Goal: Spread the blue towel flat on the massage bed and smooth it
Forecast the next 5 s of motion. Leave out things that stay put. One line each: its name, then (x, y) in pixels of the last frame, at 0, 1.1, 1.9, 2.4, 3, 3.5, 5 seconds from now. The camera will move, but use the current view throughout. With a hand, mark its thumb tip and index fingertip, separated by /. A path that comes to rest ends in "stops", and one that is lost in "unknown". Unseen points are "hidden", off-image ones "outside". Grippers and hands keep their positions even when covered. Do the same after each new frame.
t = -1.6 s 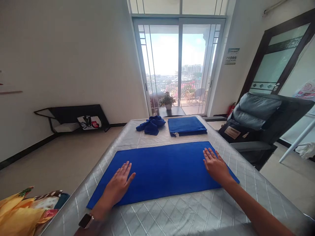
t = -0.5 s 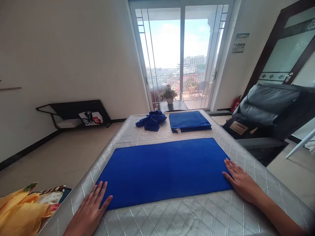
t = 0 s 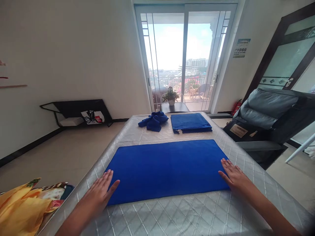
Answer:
left hand: (118, 185)/(117, 173) (172, 181)/(168, 163) (107, 199)/(110, 185) (166, 168)/(163, 157) (165, 167)/(159, 156) (114, 178)/(113, 166) (155, 150)/(152, 144)
right hand: (217, 172)/(218, 161) (171, 175)/(173, 163) (225, 171)/(226, 161) (177, 165)/(179, 155) (173, 164)/(177, 154) (215, 160)/(218, 152) (186, 147)/(187, 141)

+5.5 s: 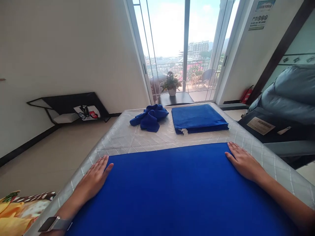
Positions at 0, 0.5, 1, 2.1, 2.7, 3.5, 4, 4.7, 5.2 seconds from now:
left hand: (110, 166)/(108, 157) (112, 167)/(109, 157) (112, 165)/(109, 155) (156, 161)/(157, 155) (111, 164)/(110, 159) (108, 163)/(110, 160) (168, 160)/(168, 152) (118, 164)/(121, 157) unknown
right hand: (226, 153)/(227, 143) (227, 154)/(228, 143) (228, 152)/(229, 142) (178, 159)/(180, 148) (227, 151)/(227, 142) (227, 151)/(226, 142) (170, 159)/(172, 149) (225, 151)/(224, 145) (231, 150)/(231, 147)

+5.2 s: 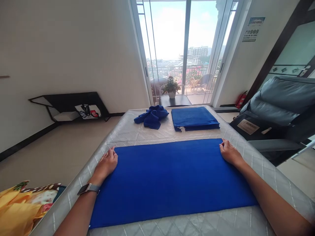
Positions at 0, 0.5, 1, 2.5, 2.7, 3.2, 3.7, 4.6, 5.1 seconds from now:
right hand: (220, 145)/(220, 143) (221, 144)/(220, 140) (171, 149)/(170, 142) (217, 143)/(215, 139) (182, 149)/(180, 140) (196, 148)/(197, 141) (216, 146)/(221, 140) (197, 160)/(200, 150) (219, 157)/(224, 148)

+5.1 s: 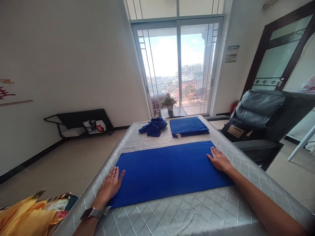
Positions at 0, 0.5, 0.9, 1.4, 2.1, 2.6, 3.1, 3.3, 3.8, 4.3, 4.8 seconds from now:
left hand: (122, 175)/(116, 168) (175, 177)/(172, 165) (128, 195)/(126, 182) (112, 201)/(113, 189) (176, 177)/(171, 165) (118, 194)/(116, 182) (155, 170)/(152, 161) (174, 169)/(169, 158) (160, 169)/(153, 160) (117, 181)/(114, 173) (170, 153)/(168, 147)
right hand: (208, 155)/(212, 149) (171, 175)/(172, 164) (211, 174)/(212, 163) (226, 174)/(227, 163) (173, 174)/(175, 163) (221, 170)/(223, 160) (186, 164)/(187, 155) (170, 166)/(171, 157) (180, 164)/(183, 155) (219, 160)/(221, 153) (169, 154)/(169, 147)

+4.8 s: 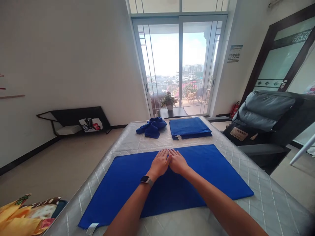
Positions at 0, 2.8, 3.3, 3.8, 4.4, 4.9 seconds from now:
blue towel with white tag: (168, 176) (168, 176) (168, 176) (168, 176) (168, 176) (169, 185)
right hand: (169, 158)/(168, 151) (215, 150)/(214, 145) (214, 150)/(213, 144) (214, 144)/(212, 143) (213, 145)/(212, 144) (212, 142)/(213, 142)

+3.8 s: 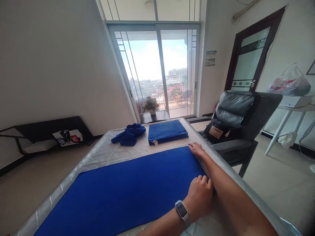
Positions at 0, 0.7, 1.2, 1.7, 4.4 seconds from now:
blue towel with white tag: (139, 186) (139, 186) (143, 196) (142, 193) (120, 192)
left hand: (215, 195)/(210, 191) (224, 199)/(222, 197) unknown
right hand: (189, 146)/(188, 145) (189, 147)/(189, 146) (188, 144)/(190, 143) (196, 144)/(198, 145) (139, 130)/(141, 129)

